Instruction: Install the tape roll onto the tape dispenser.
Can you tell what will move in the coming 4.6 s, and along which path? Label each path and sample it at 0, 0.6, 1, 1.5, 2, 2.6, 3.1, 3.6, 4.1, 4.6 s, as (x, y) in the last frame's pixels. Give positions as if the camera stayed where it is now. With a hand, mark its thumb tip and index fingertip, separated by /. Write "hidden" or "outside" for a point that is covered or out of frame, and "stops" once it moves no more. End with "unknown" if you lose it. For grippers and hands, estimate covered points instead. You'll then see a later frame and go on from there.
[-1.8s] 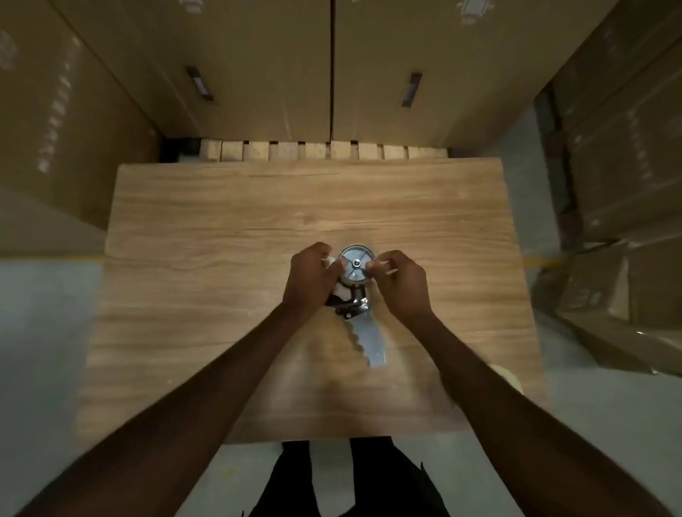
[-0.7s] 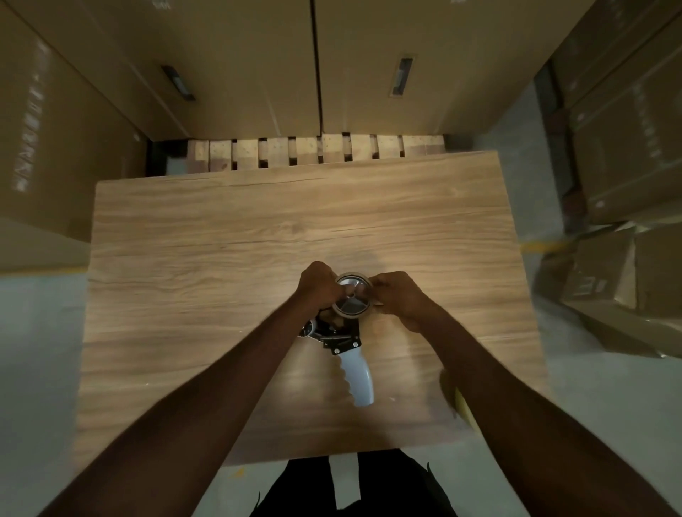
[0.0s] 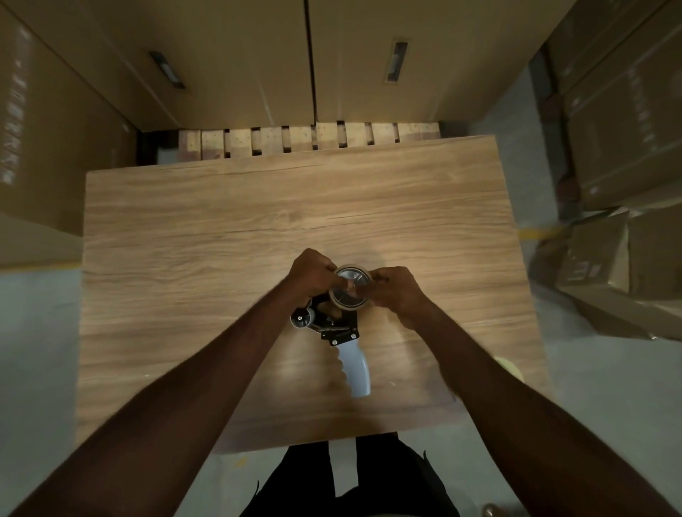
tape dispenser with grey handle: (338, 326) (339, 328) (339, 327) (341, 327) (340, 327) (333, 353) (333, 353) (333, 353) (333, 332) (332, 330)
empty cardboard tape core: (351, 287) (354, 289) (409, 243) (420, 202) stops
roll of clear yellowish packing tape: (505, 372) (505, 372) (505, 372) (505, 372) (498, 405) (384, 376) (335, 362) (357, 343) (328, 290) (315, 285)
left hand: (354, 286)/(338, 281) (355, 281)/(339, 276) (351, 250)/(332, 249) (338, 297)/(333, 296) (340, 300)/(333, 297) (363, 288)/(367, 275) (349, 293)/(344, 266) (334, 300)/(346, 302) (325, 289)/(331, 297) (327, 312)/(325, 312)
right hand: (353, 295)/(360, 289) (352, 292)/(367, 286) (407, 243)/(428, 251) (464, 348)/(494, 320) (467, 424)/(490, 349) (382, 309)/(406, 253) (361, 316)/(391, 245) (351, 325)/(388, 278) (330, 314)/(361, 247) (336, 326)/(344, 245)

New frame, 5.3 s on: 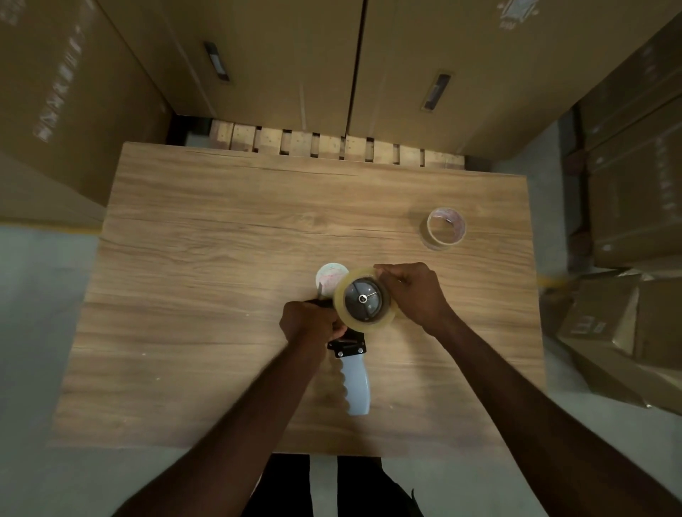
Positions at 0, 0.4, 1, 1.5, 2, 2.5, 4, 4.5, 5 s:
tape dispenser with grey handle: (346, 340) (348, 341) (345, 344) (343, 348) (348, 350) (347, 352) (336, 366) (316, 349) (316, 351)
roll of clear yellowish packing tape: (362, 300) (363, 298) (356, 308) (358, 307) (362, 309) (359, 311) (350, 323) stops
left hand: (343, 321)/(336, 315) (346, 323)/(338, 318) (346, 327)/(335, 322) (345, 326)/(336, 322) (340, 331)/(335, 327) (327, 323)/(319, 320) (320, 345)/(323, 347) (305, 337)/(300, 352) (298, 343)/(288, 350)
right hand: (381, 273)/(375, 277) (373, 266)/(386, 287) (361, 363)/(342, 268) (367, 349)/(354, 261) (374, 345)/(358, 270) (373, 344)/(362, 270) (357, 351)/(387, 295) (311, 395)/(309, 357) (319, 384)/(306, 379)

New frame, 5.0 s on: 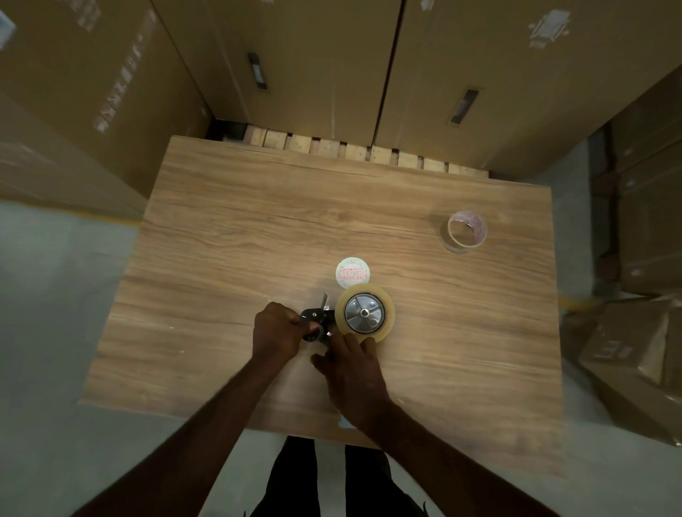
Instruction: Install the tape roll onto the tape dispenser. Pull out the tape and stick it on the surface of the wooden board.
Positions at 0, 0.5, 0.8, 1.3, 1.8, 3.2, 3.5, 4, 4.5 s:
tape dispenser with grey handle: (332, 335) (345, 351) (347, 352) (347, 354) (347, 355) (360, 355) (366, 358) (377, 364) (391, 326)
roll of clear yellowish packing tape: (364, 312) (364, 312) (365, 313) (365, 313) (365, 313) (375, 315) (376, 321) (378, 351) (389, 313)
left hand: (315, 328)/(305, 334) (334, 346)/(331, 334) (341, 337)/(338, 327) (342, 335)/(340, 332) (337, 346)/(335, 348) (319, 353)/(332, 322) (319, 360)/(328, 348) (337, 338)/(329, 334) (372, 260)/(363, 247)
right hand: (332, 370)/(320, 364) (371, 347)/(396, 324) (339, 394)/(374, 339) (344, 375)/(376, 320) (333, 384)/(366, 323) (349, 379)/(376, 327) (363, 387)/(380, 333) (370, 380)/(377, 345) (382, 347)/(381, 311)

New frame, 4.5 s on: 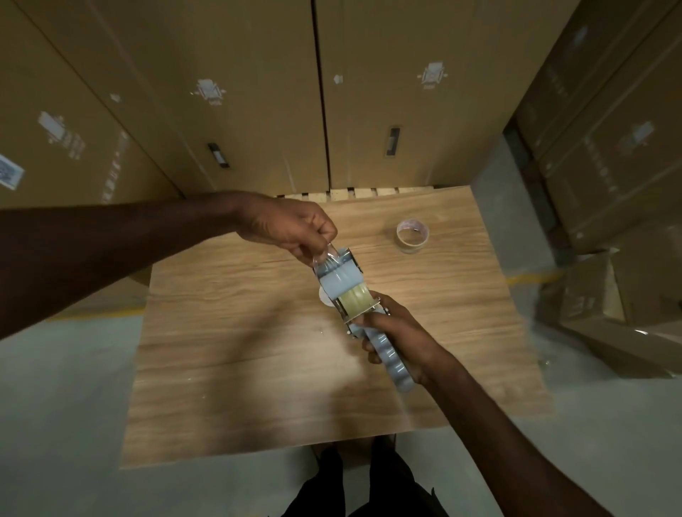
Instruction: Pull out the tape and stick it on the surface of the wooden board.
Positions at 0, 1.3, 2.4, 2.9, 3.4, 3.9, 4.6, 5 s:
tape dispenser with grey handle: (360, 309) (358, 271) (355, 290) (370, 285) (388, 300) (389, 358) (387, 390) (382, 388)
roll of clear yellowish packing tape: (356, 300) (355, 271) (354, 287) (384, 252) (422, 249) (404, 320) (388, 352) (384, 349)
left hand: (327, 260)/(318, 253) (330, 205)/(319, 199) (320, 229)/(316, 228) (320, 238)/(320, 249) (318, 276)/(321, 276) (338, 321)/(345, 323) (354, 348)/(348, 352) (355, 344)/(355, 343)
right hand: (355, 323)/(352, 302) (355, 255)/(358, 262) (344, 318)/(341, 323) (349, 316)/(356, 314) (365, 332)/(387, 296) (389, 379)/(406, 337) (390, 398)/(400, 371) (385, 393)/(398, 366)

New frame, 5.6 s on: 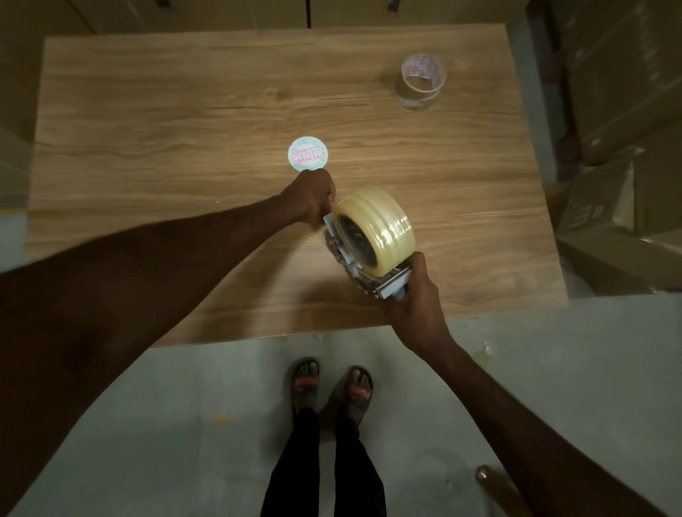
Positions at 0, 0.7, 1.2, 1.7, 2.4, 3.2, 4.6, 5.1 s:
tape dispenser with grey handle: (373, 281) (398, 359) (421, 414) (422, 430) (420, 413) (443, 372) (304, 334) (287, 337)
roll of clear yellowish packing tape: (373, 231) (400, 314) (435, 366) (432, 393) (443, 374) (504, 315) (347, 290) (331, 297)
left hand: (315, 215)/(319, 213) (347, 229)/(328, 215) (349, 230)/(331, 216) (350, 229)/(332, 213) (352, 232)/(331, 217) (389, 251)/(412, 321) (237, 280)/(258, 283) (260, 233)/(260, 276)
right hand: (378, 289)/(395, 263) (403, 372)/(422, 343) (422, 423)/(450, 391) (428, 442)/(449, 413) (410, 434)/(426, 419) (436, 394)/(446, 386) (304, 357)/(317, 336) (293, 364)/(295, 369)

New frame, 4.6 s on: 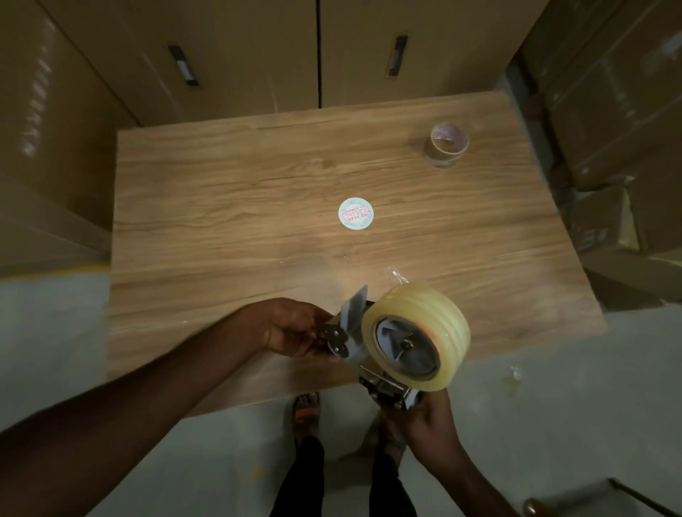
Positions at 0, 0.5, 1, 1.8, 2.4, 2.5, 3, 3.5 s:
tape dispenser with grey handle: (382, 382) (369, 386) (383, 396) (367, 314) (363, 320) (363, 321) (392, 397) (424, 464)
roll of clear yellowish packing tape: (416, 337) (405, 345) (430, 358) (385, 266) (374, 272) (373, 273) (408, 353) (437, 425)
left hand: (316, 335)/(337, 337) (343, 294)/(346, 332) (347, 310)/(356, 340) (329, 259)/(326, 260) (330, 241)/(333, 238) (331, 241)/(334, 238) (353, 262)/(332, 245) (353, 262)/(334, 242)
right hand: (385, 404)/(394, 383) (377, 412)/(384, 417) (385, 420)/(407, 441) (371, 329)/(388, 293) (368, 332)/(383, 304) (369, 335)/(383, 305) (398, 408)/(418, 376) (431, 481)/(445, 450)

